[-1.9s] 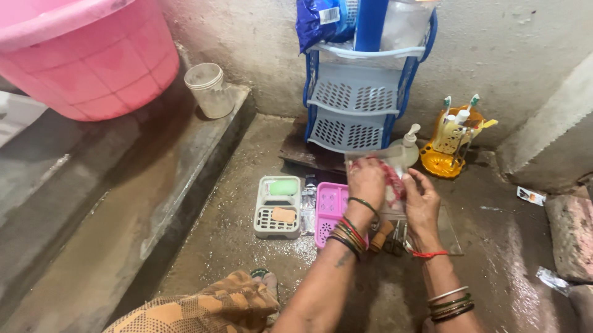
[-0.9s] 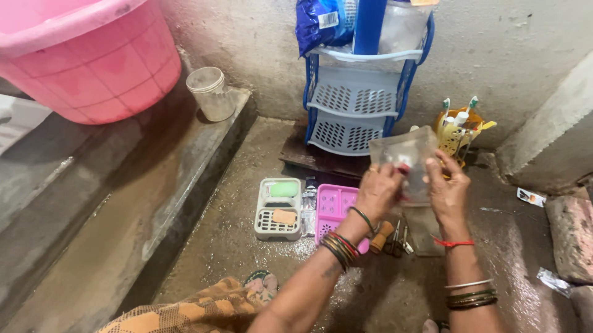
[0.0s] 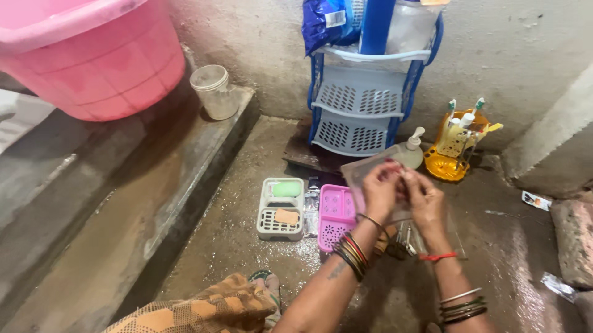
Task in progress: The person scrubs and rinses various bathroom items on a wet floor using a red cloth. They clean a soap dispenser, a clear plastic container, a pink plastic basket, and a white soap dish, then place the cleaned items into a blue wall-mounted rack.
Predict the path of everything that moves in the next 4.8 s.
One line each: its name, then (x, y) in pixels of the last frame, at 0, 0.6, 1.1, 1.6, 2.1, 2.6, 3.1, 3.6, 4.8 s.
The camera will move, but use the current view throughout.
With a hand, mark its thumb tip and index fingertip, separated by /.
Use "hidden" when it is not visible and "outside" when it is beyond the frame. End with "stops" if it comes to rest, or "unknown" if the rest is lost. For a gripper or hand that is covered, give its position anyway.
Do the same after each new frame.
red cloth: (397, 180) (422, 198) (411, 187) (380, 190) (387, 214) (384, 226) (417, 228) (413, 237) (427, 210)
clear plastic box: (375, 180) (409, 176) (427, 180) (408, 181) (411, 201) (404, 215) (438, 219) (439, 233) (450, 219)
left hand: (398, 171)/(397, 165) (431, 200)/(433, 195) (410, 182)/(406, 178) (378, 180)/(369, 182) (381, 205)/(377, 201) (380, 217)/(375, 214) (412, 223)/(410, 217) (409, 230)/(407, 224) (401, 193)/(401, 191)
right hand: (408, 177)/(404, 172) (440, 175)/(437, 171) (454, 177)/(453, 175) (434, 177)/(433, 177) (433, 201)/(432, 202) (422, 222)/(417, 222) (458, 225)/(457, 221) (453, 228)/(450, 227) (429, 207)/(430, 194)

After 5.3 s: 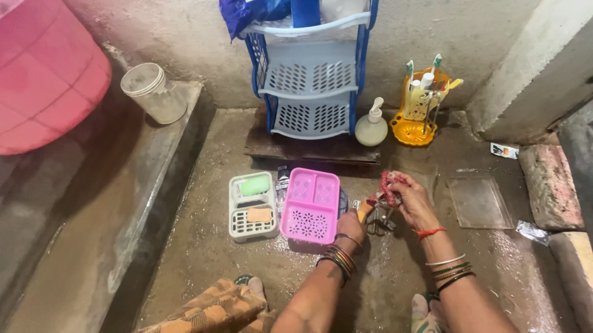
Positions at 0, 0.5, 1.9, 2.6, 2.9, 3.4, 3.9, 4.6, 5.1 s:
red cloth: (391, 188) (384, 181) (374, 209) (374, 228) (370, 231) (369, 211) (342, 197) (349, 184) (362, 172)
wooden shaving brush: (364, 210) (362, 176) (366, 169) (406, 177) (390, 176) stops
metal razor head plate: hidden hidden hidden hidden hidden hidden (356, 199) (359, 179) (372, 168)
left hand: (365, 216)/(359, 215) (361, 185)/(365, 177) (362, 173)/(366, 171) (381, 175)/(380, 177) (356, 184)/(356, 191) (362, 188)/(365, 186) (334, 182)/(331, 179) (355, 185)/(350, 176) (361, 172)/(354, 160)
right hand: (392, 185)/(392, 173) (376, 182)/(379, 167) (377, 189)/(373, 187) (412, 181)/(411, 177) (366, 213)/(366, 200) (368, 198)/(365, 194) (353, 199)/(355, 194) (365, 178)/(357, 181) (373, 167)/(366, 167)

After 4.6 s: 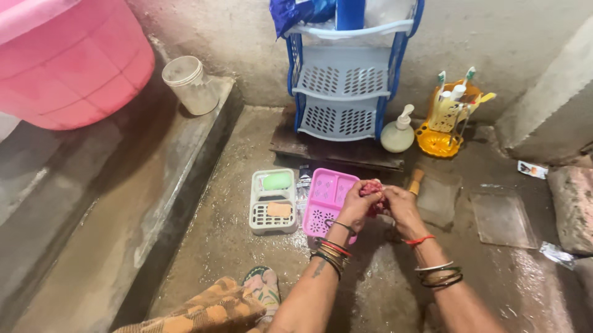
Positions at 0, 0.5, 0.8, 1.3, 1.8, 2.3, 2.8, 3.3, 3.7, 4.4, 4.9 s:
red cloth: (372, 193) (388, 182) (378, 173) (383, 176) (386, 169) (379, 170) (400, 174) (405, 194) (384, 224) (421, 228) (392, 209)
metal razor head plate: (383, 189) (400, 181) (398, 179) (403, 178) (402, 181) (402, 177) (415, 176) (440, 192) (427, 188) stops
small metal scissors: hidden (396, 233) (396, 233) (396, 233) (396, 233) (396, 233) (396, 233) (396, 233) (396, 233) (398, 231) (387, 197)
left hand: (379, 194)/(375, 185) (388, 182)/(382, 169) (384, 172)/(379, 165) (389, 178)/(384, 166) (381, 177)/(384, 162) (387, 171)/(380, 163) (404, 175)/(395, 166) (408, 193)/(405, 182) (385, 216)/(387, 213) (395, 243)/(386, 235) (384, 213)/(386, 206)
right hand: (388, 189)/(380, 191) (400, 178)/(392, 178) (404, 178)/(398, 176) (411, 178)/(409, 173) (409, 181)/(410, 173) (414, 173)/(415, 169) (416, 174)/(415, 170) (446, 193)/(444, 187) (405, 210)/(402, 208) (432, 218)/(430, 209) (389, 203)/(392, 193)

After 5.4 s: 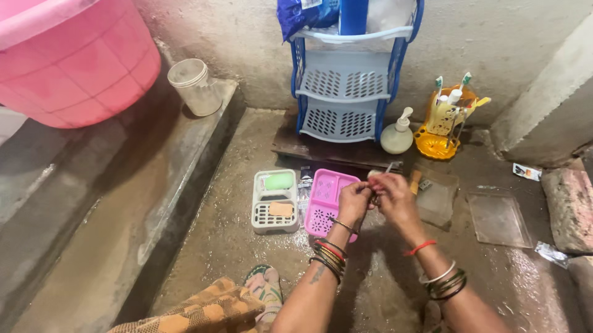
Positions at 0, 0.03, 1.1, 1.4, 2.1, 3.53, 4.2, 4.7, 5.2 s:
red cloth: (376, 180) (376, 183) (392, 175) (382, 176) (399, 174) (387, 248) (387, 248) (366, 234) (367, 197)
small metal scissors: (382, 179) (382, 179) (381, 188) (382, 175) (376, 179) (426, 205) stops
slim metal razor handle: hidden hidden hidden hidden hidden hidden (387, 219) (371, 197) (363, 193)
left hand: (370, 189)/(372, 186) (371, 189)/(374, 186) (376, 187)/(381, 183) (380, 190)/(382, 181) (368, 189)/(371, 180) (398, 208)/(398, 221) (383, 208)/(387, 213) (362, 200)/(363, 197) (363, 196)/(368, 194)
right hand: (388, 194)/(380, 177) (387, 192)/(380, 177) (386, 180)/(390, 166) (385, 184)/(384, 168) (402, 185)/(391, 171) (405, 229)/(401, 225) (389, 216)/(385, 219) (370, 241)/(372, 226) (381, 199)/(375, 188)

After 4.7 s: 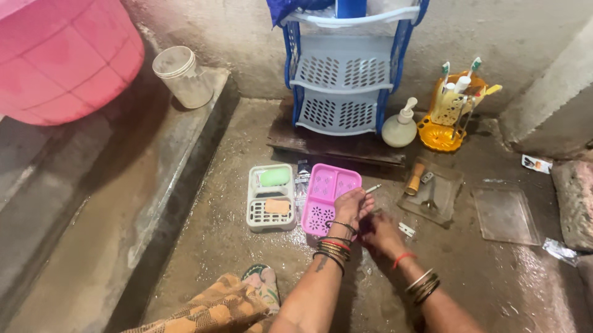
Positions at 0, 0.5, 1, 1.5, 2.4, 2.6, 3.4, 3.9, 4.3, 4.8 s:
red cloth: (366, 227) (367, 190) (366, 173) (383, 167) (377, 163) (363, 176) (379, 153) (389, 175) (387, 174) (378, 165)
slim metal razor handle: (372, 190) (363, 185) (359, 175) (376, 162) (368, 162) (357, 155) (379, 173) (392, 166) (388, 172) (388, 160)
left hand: (362, 192)/(363, 188) (363, 188)/(368, 186) (366, 175)/(371, 169) (372, 174)/(377, 170) (367, 163)/(373, 163) (358, 160)/(363, 157) (375, 166)/(382, 160) (384, 165)/(371, 151) (372, 156)/(385, 156) (361, 151)/(365, 140)
right hand: (370, 234)/(372, 219) (381, 193)/(375, 182) (377, 183)/(366, 170) (386, 162)/(385, 151) (378, 170)/(379, 154) (366, 180)/(362, 171) (385, 155)/(380, 148) (398, 151)/(396, 152) (391, 153)/(387, 153) (400, 147)/(392, 146)

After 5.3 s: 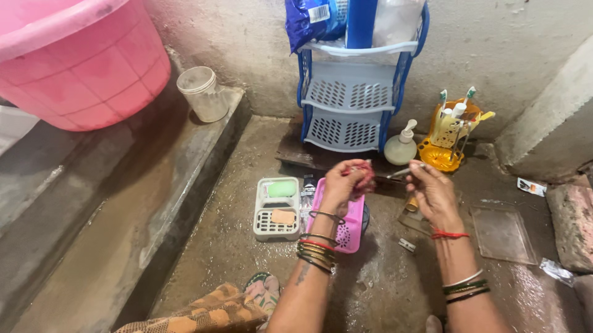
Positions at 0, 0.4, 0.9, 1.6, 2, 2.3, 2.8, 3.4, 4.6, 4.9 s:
red cloth: (360, 177) (369, 173) (358, 166) (377, 168) (389, 168) (398, 169) (390, 169) (377, 170) (358, 230) (358, 230)
slim metal razor handle: (399, 173) (391, 172) (390, 170) (395, 172) (399, 172) (406, 172) (402, 170) (400, 171) (435, 210) (435, 209)
left hand: (367, 172)/(367, 164) (368, 175)/(369, 162) (362, 169)/(361, 156) (377, 170)/(377, 159) (384, 171)/(383, 159) (391, 175)/(392, 162) (389, 173)/(388, 161) (379, 169)/(379, 160) (426, 199)/(431, 205) (419, 191)/(424, 198)
right hand: (414, 166)/(410, 164) (406, 171)/(404, 167) (405, 176)/(405, 171) (402, 177)/(402, 168) (404, 176)/(406, 166) (406, 171)/(409, 164) (409, 172)/(411, 166) (418, 175)/(421, 168) (448, 203)/(449, 198) (450, 202)/(448, 201)

